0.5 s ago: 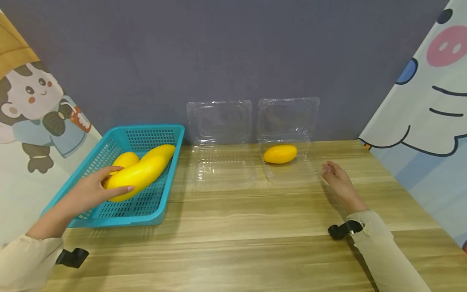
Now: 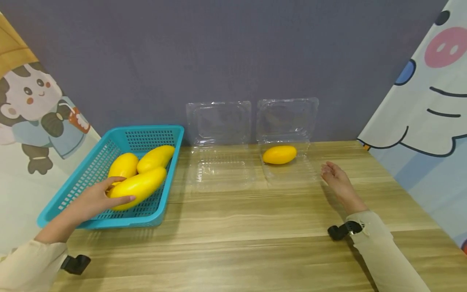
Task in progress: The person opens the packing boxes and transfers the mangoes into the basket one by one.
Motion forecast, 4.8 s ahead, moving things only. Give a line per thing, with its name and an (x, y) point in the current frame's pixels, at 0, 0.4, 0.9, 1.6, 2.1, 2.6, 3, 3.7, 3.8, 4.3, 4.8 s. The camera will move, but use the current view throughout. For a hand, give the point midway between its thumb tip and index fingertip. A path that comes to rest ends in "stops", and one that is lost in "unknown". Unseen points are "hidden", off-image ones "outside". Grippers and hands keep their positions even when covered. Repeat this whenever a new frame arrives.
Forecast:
large yellow mango: (137, 188) (138, 191) (137, 197) (136, 199) (137, 200) (141, 199) stops
left hand: (127, 188) (129, 192) (130, 195) (129, 199) (128, 200) (123, 191) (129, 180) (152, 165) (156, 162) (177, 151) (196, 150)

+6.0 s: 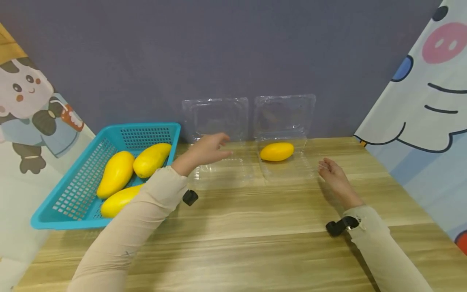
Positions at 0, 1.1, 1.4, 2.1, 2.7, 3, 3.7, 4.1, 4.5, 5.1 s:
small orange-yellow mango: (277, 152) (277, 152) (277, 152) (278, 151) (279, 151) (280, 151) (283, 154) (285, 152) (283, 145) (256, 133)
left hand: (233, 146) (268, 148) (276, 148) (282, 147) (283, 150) (283, 150) (282, 156) (286, 155) (283, 149) (254, 136)

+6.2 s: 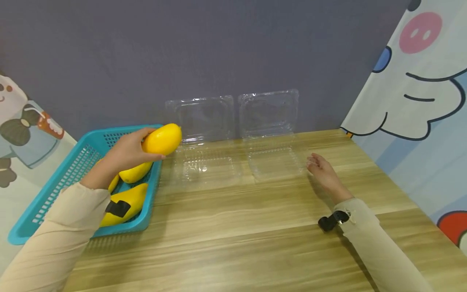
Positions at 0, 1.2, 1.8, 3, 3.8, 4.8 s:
small orange-yellow mango: (162, 140) (131, 161) (133, 172) (135, 177) (135, 182) (135, 183)
left hand: (162, 143) (127, 164) (134, 171) (137, 178) (137, 182) (132, 184)

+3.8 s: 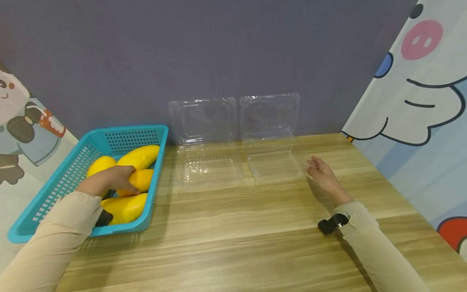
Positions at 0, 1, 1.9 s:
left hand: (138, 183) (134, 184) (125, 173)

